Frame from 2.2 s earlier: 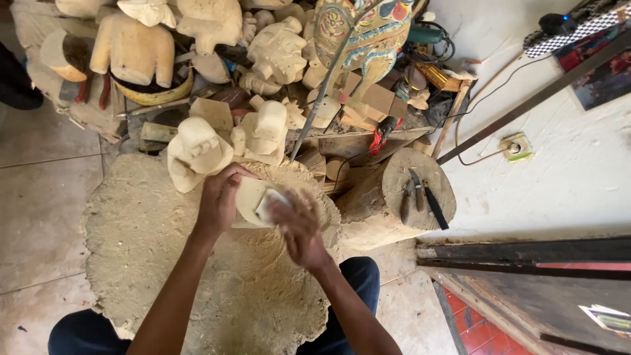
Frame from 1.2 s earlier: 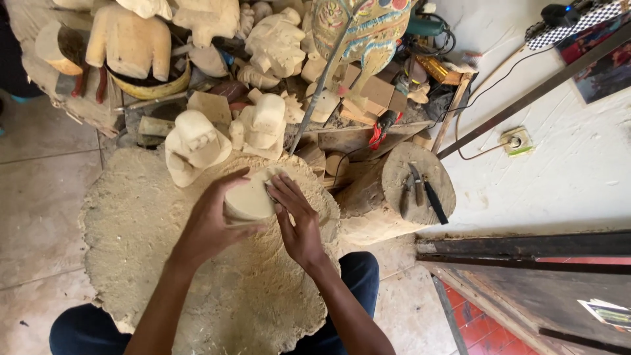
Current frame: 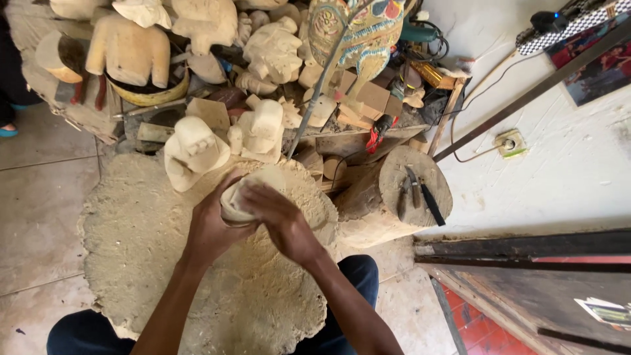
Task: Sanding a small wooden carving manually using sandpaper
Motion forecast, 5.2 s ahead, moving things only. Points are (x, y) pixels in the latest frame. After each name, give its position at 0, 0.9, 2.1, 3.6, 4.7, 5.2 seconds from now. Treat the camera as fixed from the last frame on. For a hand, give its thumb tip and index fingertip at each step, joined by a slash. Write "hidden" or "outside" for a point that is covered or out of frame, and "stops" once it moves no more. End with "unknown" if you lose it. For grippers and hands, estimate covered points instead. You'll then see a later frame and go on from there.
folded piece of sandpaper: (246, 194) (269, 172) (274, 177) (264, 178) (263, 186) (278, 182)
right hand: (252, 212)/(236, 200) (273, 186)/(264, 172) (282, 191)/(271, 179) (277, 192)/(264, 183) (268, 205)/(257, 195) (291, 199)/(279, 187)

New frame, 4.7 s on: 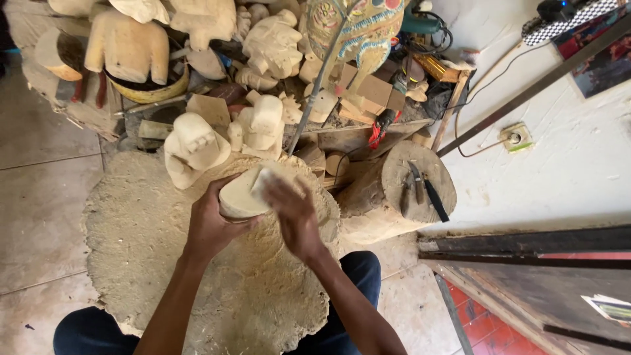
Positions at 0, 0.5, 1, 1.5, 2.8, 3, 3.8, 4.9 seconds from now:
small pale wooden carving: (245, 196) (255, 194) (259, 194) (257, 199) (254, 202) (255, 200) (252, 198) (247, 199)
folded piece of sandpaper: (263, 183) (279, 180) (291, 185) (255, 201) (278, 181) (278, 176) (269, 180) (259, 185)
left hand: (258, 221)/(233, 179) (269, 225)/(236, 179) (263, 218)/(234, 198) (261, 226)/(240, 197) (261, 226)/(241, 205) stops
right hand: (269, 203)/(258, 193) (292, 197)/(279, 185) (299, 196)/(289, 182) (243, 222)/(237, 210) (271, 196)/(258, 186) (275, 192)/(266, 181) (266, 198)/(255, 185) (260, 205)/(247, 197)

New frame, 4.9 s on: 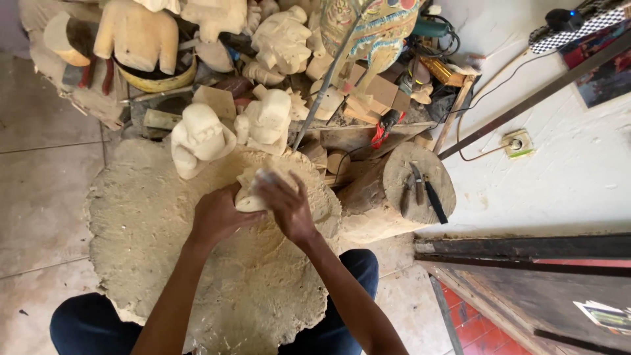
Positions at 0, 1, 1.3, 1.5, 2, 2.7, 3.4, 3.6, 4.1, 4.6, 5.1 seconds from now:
folded piece of sandpaper: (264, 178) (263, 179) (276, 170) (268, 173) (270, 173) (258, 180) (262, 180) (270, 175) (268, 185) (276, 184) (273, 187)
left hand: (266, 217)/(244, 198) (265, 219)/(247, 196) (265, 214)/(246, 195) (265, 215)/(246, 195) (266, 213)/(246, 194) (268, 214)/(245, 194) (268, 217)/(247, 197) (268, 216)/(244, 186) stops
right hand: (265, 198)/(252, 190) (266, 201)/(254, 187) (278, 184)/(268, 175) (267, 196)/(257, 186) (270, 190)/(261, 181) (258, 199)/(248, 194) (262, 200)/(254, 193) (271, 193)/(258, 180) (267, 203)/(255, 196) (274, 203)/(262, 192) (267, 206)/(257, 196)

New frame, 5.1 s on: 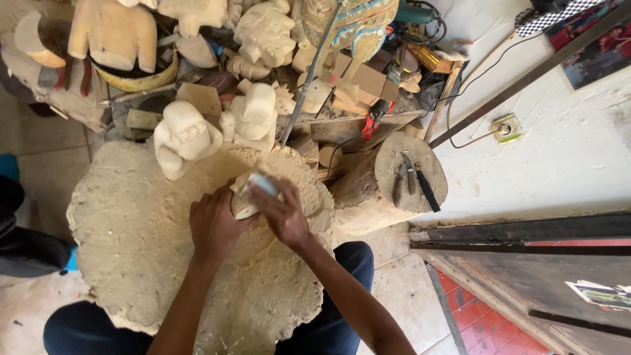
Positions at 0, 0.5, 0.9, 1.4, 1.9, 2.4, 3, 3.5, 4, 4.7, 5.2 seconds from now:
folded piece of sandpaper: (262, 184) (261, 185) (285, 168) (281, 168) (280, 169) (274, 173) (265, 175) (264, 174) (264, 174) (252, 189) (263, 179)
left hand: (260, 214)/(231, 182) (263, 215)/(235, 187) (256, 215)/(229, 179) (256, 212)/(229, 186) (255, 213)/(227, 182) (256, 213)/(229, 185) (252, 212)/(228, 186) (255, 216)/(228, 187) (255, 214)/(228, 186) (257, 213)/(229, 193) (242, 220)/(223, 192)
right hand: (256, 204)/(246, 195) (255, 206)/(244, 194) (279, 184)/(268, 172) (273, 183)/(264, 172) (271, 184)/(261, 174) (264, 189)/(253, 179) (261, 192)/(249, 183) (262, 190)/(253, 180) (267, 187)/(257, 178) (253, 205)/(239, 198) (259, 196)/(248, 187)

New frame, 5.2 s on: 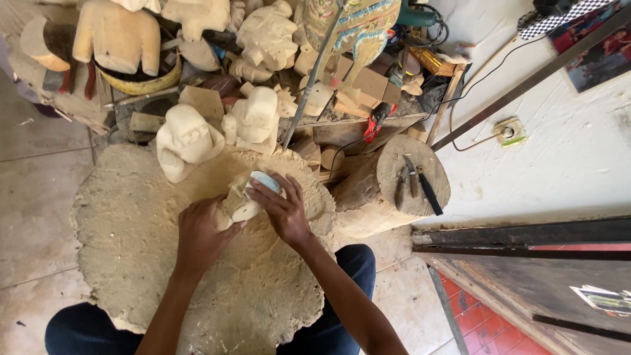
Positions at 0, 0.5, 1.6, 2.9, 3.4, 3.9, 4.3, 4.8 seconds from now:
small pale wooden carving: (244, 199) (239, 196) (255, 180) (252, 189) stops
folded piece of sandpaper: (264, 182) (270, 181) (279, 184) (282, 186) (277, 185) (273, 185) (277, 185) (264, 180)
left hand: (244, 223)/(225, 195) (229, 211)/(222, 179) (279, 186)/(254, 153) (264, 199)/(247, 160) (264, 198)/(247, 159) (263, 197)/(246, 159) (265, 197)/(248, 157) (271, 198)/(246, 152)
right hand: (260, 199)/(250, 190) (260, 200)/(251, 189) (281, 189)/(273, 180) (277, 194)/(269, 184) (277, 191)/(268, 185) (277, 192)/(269, 182) (286, 199)/(278, 189) (270, 180)/(258, 165)

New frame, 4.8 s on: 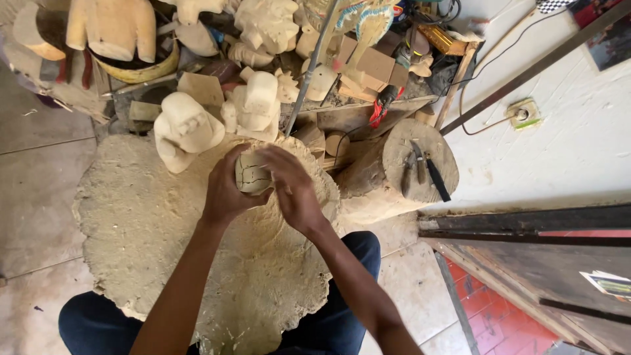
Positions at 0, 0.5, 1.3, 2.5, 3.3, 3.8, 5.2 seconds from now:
folded piece of sandpaper: (266, 169) (246, 163) (250, 156) (255, 160) (279, 150) hidden hidden
left hand: (274, 188)/(247, 141) (275, 187)/(249, 153) (275, 190)/(244, 153) (275, 191)/(245, 155) (276, 188)/(243, 157) (275, 187)/(242, 160) (274, 189)/(241, 154)
right hand: (272, 170)/(259, 155) (247, 183)/(234, 171) (256, 167)/(247, 161) (257, 173)/(248, 164) (285, 159)/(273, 155) (264, 172)/(256, 172) (269, 176)/(264, 172)

